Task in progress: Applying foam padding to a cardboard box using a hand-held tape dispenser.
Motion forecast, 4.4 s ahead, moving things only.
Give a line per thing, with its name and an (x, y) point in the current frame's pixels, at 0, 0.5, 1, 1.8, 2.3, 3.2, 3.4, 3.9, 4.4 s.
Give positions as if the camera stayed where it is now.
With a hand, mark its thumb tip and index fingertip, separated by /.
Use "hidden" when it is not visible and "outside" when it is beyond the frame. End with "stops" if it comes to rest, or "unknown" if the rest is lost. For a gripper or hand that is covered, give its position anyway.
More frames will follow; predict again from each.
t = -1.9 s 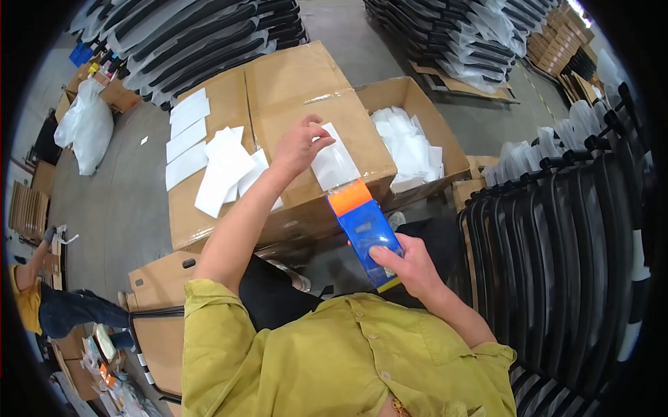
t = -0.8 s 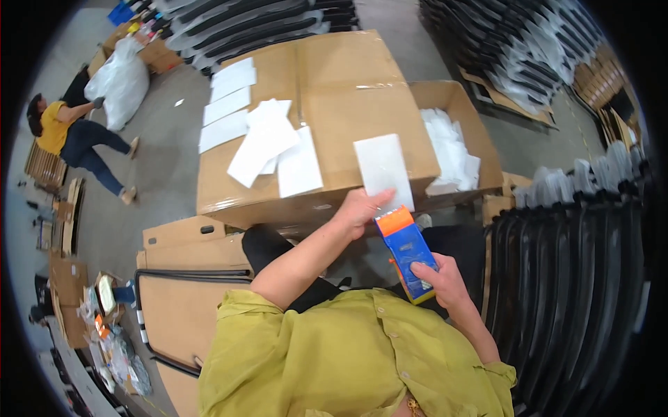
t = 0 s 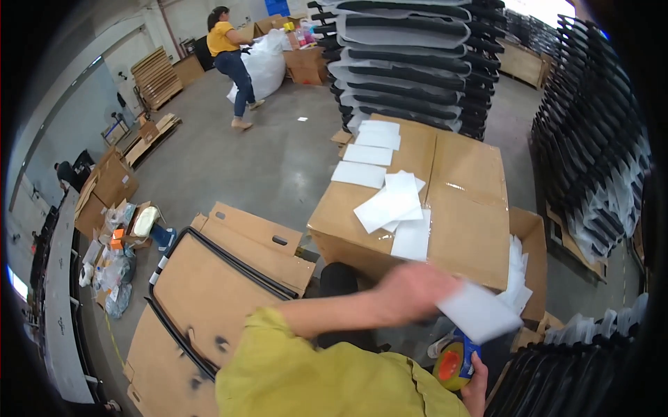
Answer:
blue and orange tape dispenser: (457, 360) (453, 348) (448, 347) (448, 347) (457, 351) (469, 361) (469, 362) (473, 350) (485, 329)
white foam sheet: (479, 311) (342, 198) (354, 194) (351, 189) stops
white foam sheet: (385, 206) (385, 206) (385, 206) (400, 202) (469, 245) (479, 254) stops
left hand: (439, 295)/(452, 285) (323, 205)/(328, 189) (350, 204)/(343, 185) (393, 224)/(386, 203) (449, 237)/(460, 235) (479, 323)/(475, 326) (478, 324)/(474, 327) (477, 314)/(473, 313) (480, 288)/(475, 289)
right hand: (476, 353)/(468, 348) (464, 347)/(456, 346) (456, 347)/(448, 348) (455, 350)/(446, 350) (463, 357)/(454, 354) (462, 388)/(470, 371) (461, 389)/(471, 370) (469, 377)/(474, 362) (486, 355)/(482, 350)

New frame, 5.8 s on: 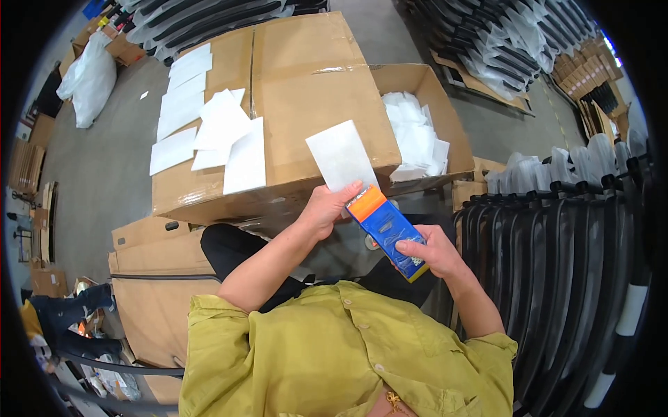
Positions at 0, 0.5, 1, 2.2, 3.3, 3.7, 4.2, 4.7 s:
blue and orange tape dispenser: (387, 231) (387, 260) (399, 254) (384, 261) (403, 265) (396, 268) (400, 246) (390, 221)
white foam sheet: (342, 163) (331, 148) (203, 191) (178, 184) stops
white foam sheet: (223, 121) (223, 121) (223, 121) (230, 117) (341, 133) (341, 139) stops
left hand: (358, 181)/(361, 185) (355, 180)/(357, 178) (180, 215)/(178, 190) (257, 133)/(243, 125) (376, 181)/(370, 169) (385, 221)/(378, 227) (338, 130)/(333, 130) (321, 126)/(312, 124)
right hand: (399, 246)/(393, 246) (402, 274)/(393, 272) (410, 246)/(398, 246) (396, 260)/(388, 262) (414, 295)/(405, 277) (404, 302)/(403, 284) (412, 272)/(406, 264) (398, 232)/(388, 232)

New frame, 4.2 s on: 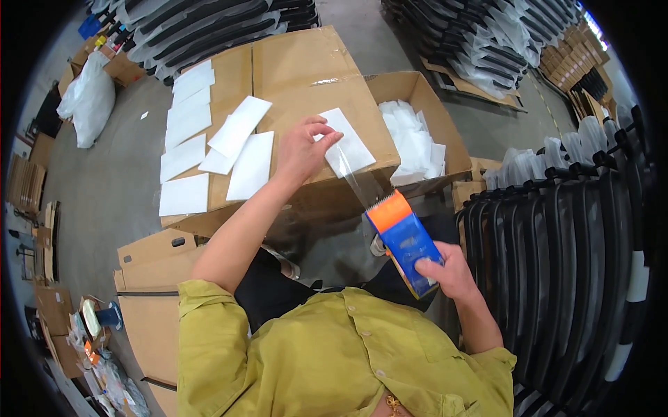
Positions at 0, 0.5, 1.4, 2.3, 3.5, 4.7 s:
blue and orange tape dispenser: (405, 242) (393, 219) (402, 291) (415, 251) (411, 256) (385, 252)
white foam sheet: (343, 143) (342, 147) (466, 327) (221, 54) (228, 60) (228, 60)
white foam sheet: (240, 126) (240, 126) (240, 126) (240, 126) (271, 91) (343, 149)
left hand: (339, 137)/(333, 137) (322, 134)/(313, 133) (421, 255)/(430, 247) (215, 65)/(208, 55) (265, 77)/(263, 58) (345, 146)/(340, 146)
right hand: (419, 265)/(412, 259) (402, 228)/(392, 230) (426, 263)/(419, 245) (427, 259)/(418, 268) (423, 268)/(413, 267) (392, 280)/(387, 272)

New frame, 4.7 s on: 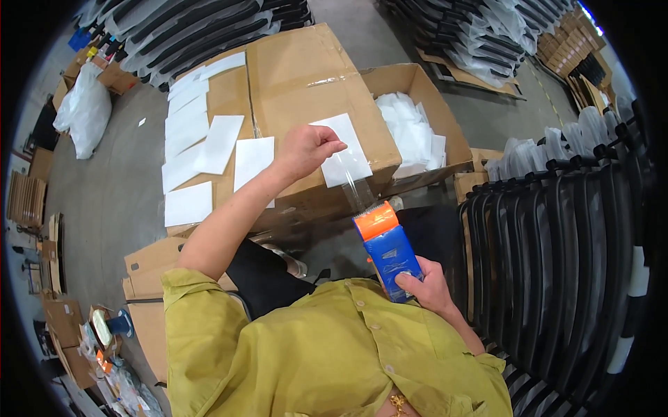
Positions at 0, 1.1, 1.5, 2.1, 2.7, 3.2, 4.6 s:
blue and orange tape dispenser: (388, 251) (379, 243) (394, 254) (400, 243) (396, 236) (397, 243) (399, 249)
white foam sheet: (341, 150) (347, 161) (418, 187) (227, 74) (225, 83) stops
white foam sheet: (219, 144) (219, 144) (219, 144) (219, 144) (219, 144) (214, 140) (350, 158)
left hand: (344, 148)/(338, 148) (360, 181)/(359, 180) (384, 201)/(380, 196) (211, 93)/(211, 78) (229, 94)/(219, 85) (237, 148)/(211, 121) (382, 208)/(375, 216)
right hand: (396, 279)/(391, 270) (388, 263)/(381, 260) (410, 257)/(396, 254) (412, 238)/(403, 243) (409, 234)/(400, 240) (409, 242)/(400, 245) (410, 281)/(408, 270)

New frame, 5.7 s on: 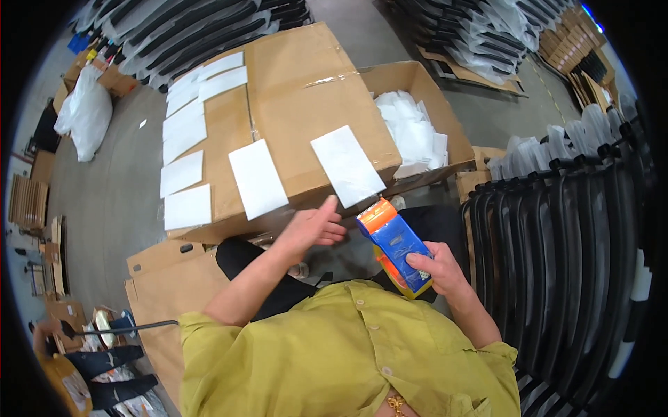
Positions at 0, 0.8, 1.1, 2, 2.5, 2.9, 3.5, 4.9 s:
blue and orange tape dispenser: (396, 247) (390, 224) (409, 253) (400, 252) (398, 247) (402, 260) (426, 199) (412, 266)
white foam sheet: (348, 167) (465, 346) (251, 103) (219, 109) stops
white foam sheet: (258, 178) (258, 178) (258, 178) (259, 181) (314, 150) (319, 155) (330, 154) (451, 252)
left hand: (331, 195)/(336, 220) (418, 270)/(432, 263) (210, 129)/(211, 104) (269, 181)/(252, 150) (341, 184)/(336, 161) (385, 210)/(382, 218) (317, 140)/(311, 142) (391, 239)/(391, 237)
right hand: (409, 259)/(396, 255) (403, 257)/(400, 245) (420, 247)/(411, 251) (410, 251)/(402, 256) (408, 263)/(399, 259) (414, 290)/(410, 273) (445, 210)/(434, 205) (418, 255)/(408, 259)

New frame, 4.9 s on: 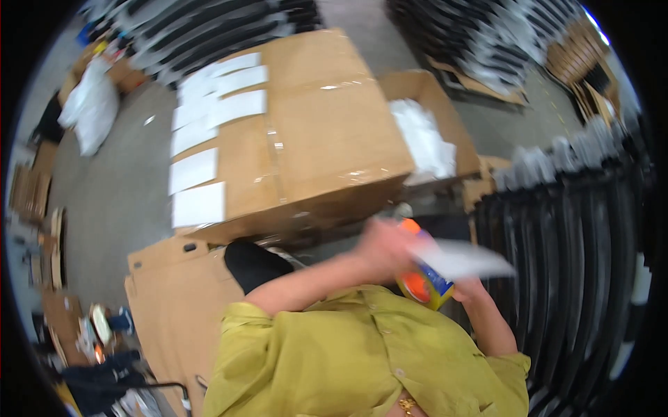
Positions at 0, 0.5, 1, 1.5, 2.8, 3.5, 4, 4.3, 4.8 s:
blue and orange tape dispenser: (423, 273) (418, 264) (422, 273) (456, 294) (355, 113) (355, 113) (355, 113) (347, 108) (410, 115)
white foam sheet: (464, 260) (227, 133) (226, 138) hidden (221, 148) stops
stack of white foam sheets: hidden hidden hidden hidden (419, 149) (394, 153) (434, 130) (310, 174) (310, 115)
left hand: (406, 246)/(406, 244) (214, 155)/(206, 135) (212, 152)/(203, 141) (230, 126)/(216, 110) (305, 199)/(293, 177) (297, 203)/(292, 187) (391, 186)/(365, 140) (306, 169)/(298, 153) (306, 106)/(281, 103)
right hand: (430, 262)/(419, 266) (432, 258)/(423, 261) (422, 276)/(411, 276) (452, 303)/(444, 298) (424, 140)/(438, 140) (396, 162)/(402, 145) (446, 150)/(434, 121) (367, 124)/(373, 94) (413, 138)/(425, 135)

